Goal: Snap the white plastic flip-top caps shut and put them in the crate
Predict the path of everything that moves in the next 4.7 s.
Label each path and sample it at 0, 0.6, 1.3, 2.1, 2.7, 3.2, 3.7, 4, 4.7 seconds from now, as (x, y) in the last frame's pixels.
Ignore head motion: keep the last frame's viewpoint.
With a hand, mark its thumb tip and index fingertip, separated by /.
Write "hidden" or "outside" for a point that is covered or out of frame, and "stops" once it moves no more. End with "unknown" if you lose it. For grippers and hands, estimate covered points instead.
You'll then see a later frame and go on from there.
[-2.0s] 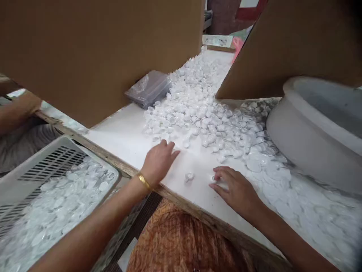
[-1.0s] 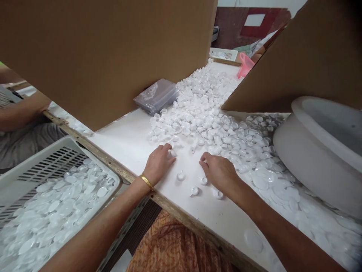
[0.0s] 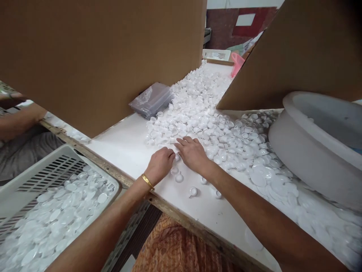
small white plastic cap: (178, 157) (182, 160) (182, 160) (182, 162) (182, 163) (182, 163) (182, 164) hidden hidden
small white plastic cap: hidden (173, 144) (172, 172) (167, 175) stops
round white plastic lid: hidden (267, 178) (262, 206) (181, 159) (182, 161) (184, 161) (182, 158) (183, 158) hidden
left hand: (174, 154)/(175, 160) (174, 144)/(172, 145) (168, 169)/(171, 168) (182, 155)/(180, 152) (184, 157)/(182, 154) (185, 159)/(185, 158) (183, 159)/(182, 159) (183, 158)/(178, 163) (182, 147)/(184, 146)
right hand: (181, 150)/(176, 147) (270, 177)/(262, 178) (262, 208)/(266, 210) (189, 162)/(186, 158) (186, 164)/(184, 160) (185, 162)/(182, 157) (188, 166)/(182, 161) (189, 172)/(183, 161) (189, 174)/(183, 162)

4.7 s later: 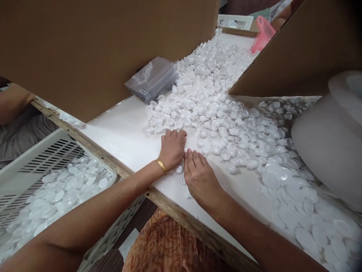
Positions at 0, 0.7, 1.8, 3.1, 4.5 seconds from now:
small white plastic cap: hidden hidden (168, 157) (134, 154) (134, 154)
round white plastic lid: hidden hidden (169, 154) (134, 152) (134, 152)
round white plastic lid: hidden hidden (227, 175) (178, 155) hidden
left hand: (183, 139)/(185, 138) (186, 140)/(185, 141) (166, 153)/(168, 145) (179, 153)/(174, 152) (198, 129)/(200, 116)
right hand: (189, 170)/(183, 156) (187, 167)/(183, 155) (235, 174)/(230, 167) (179, 151)/(180, 151) (205, 172)/(200, 165)

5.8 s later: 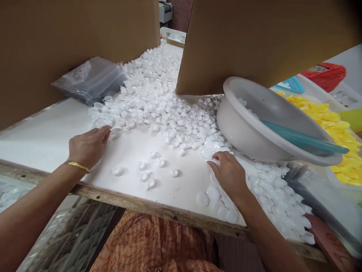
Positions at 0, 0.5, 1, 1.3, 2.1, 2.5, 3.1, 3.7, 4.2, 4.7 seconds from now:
round white plastic lid: (214, 161) (193, 157) (123, 172) (122, 172) (125, 171) (125, 171) hidden hidden hidden (119, 176)
left hand: (110, 132)/(109, 129) (108, 134)/(108, 133) (97, 142)/(102, 143) (88, 163)/(94, 163) (109, 173)/(110, 170) (110, 173)/(110, 175) (131, 144)/(136, 130) (135, 142)/(140, 130) (121, 137)/(127, 136) (107, 136)/(127, 137)
right hand: (210, 161)/(212, 156) (194, 156)/(196, 155) (115, 171)/(112, 169) (114, 171)/(113, 168) (114, 170)/(113, 169) (118, 167)/(115, 168) (140, 184)/(135, 186) (160, 163)/(156, 162) (147, 180)/(141, 174) (116, 185)/(110, 181)

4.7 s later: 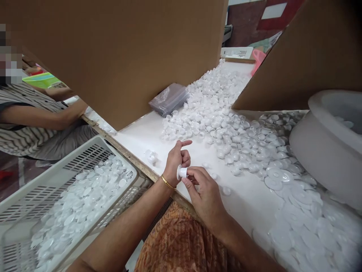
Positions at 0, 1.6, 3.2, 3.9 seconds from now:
small white plastic cap: (183, 172) (193, 180) hidden (157, 164)
round white plastic lid: (180, 172) (194, 177) hidden (157, 163)
round white plastic lid: hidden hidden (281, 231) (215, 162)
left hand: (182, 140)/(192, 143) (185, 146)/(202, 152) unknown
right hand: (186, 179)/(182, 174) (195, 179)/(191, 178) (276, 232)/(268, 218) (217, 164)/(212, 158)

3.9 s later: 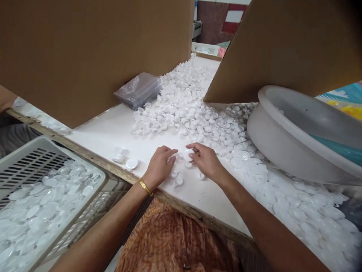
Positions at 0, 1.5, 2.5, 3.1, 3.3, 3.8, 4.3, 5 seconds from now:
round white plastic lid: (189, 153) hidden hidden hidden hidden (137, 156) stops
round white plastic lid: hidden hidden hidden (243, 194) (207, 173) (173, 164) (173, 162) (169, 161)
left hand: (174, 157)/(178, 151) (189, 135)/(193, 125) (173, 132)/(169, 123) (151, 138)/(151, 135) (168, 157)/(171, 152) (168, 163)/(171, 163) (169, 162)/(169, 165) (165, 155)/(167, 154)
right hand: (192, 154)/(187, 149) (200, 164)/(195, 160) (248, 179)/(243, 177) (241, 194)/(244, 195) (210, 172)/(207, 170) (176, 162)/(174, 160) (173, 169)/(170, 156) (174, 166)/(168, 152)

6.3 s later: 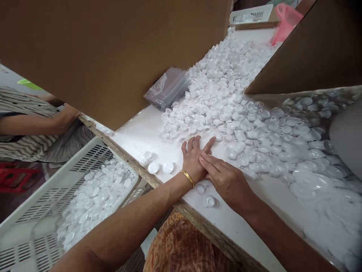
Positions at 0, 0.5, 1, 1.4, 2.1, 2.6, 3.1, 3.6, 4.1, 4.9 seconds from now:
small white plastic cap: (201, 189) (201, 189) (201, 189) (201, 183) hidden hidden hidden hidden hidden (215, 185)
round white plastic lid: hidden hidden (333, 248) (220, 195) (204, 174) (206, 174) (205, 175) hidden hidden (214, 189)
left hand: (209, 153)/(215, 139) (190, 150)/(188, 134) (183, 146)/(178, 135) (203, 189)/(205, 180) (206, 173)/(203, 166) (206, 172)/(205, 169) (205, 158)/(204, 154) (220, 147)/(229, 133) (221, 147)/(229, 132) (201, 141)/(208, 133)
right hand: (210, 171)/(198, 160) (352, 229)/(333, 220) (334, 251)/(330, 249) (225, 200)/(221, 197) (214, 182)/(209, 173) (213, 184)/(207, 179) (213, 184)/(206, 179) (234, 188)/(227, 179) (244, 182)/(232, 171) (222, 198)/(217, 180)

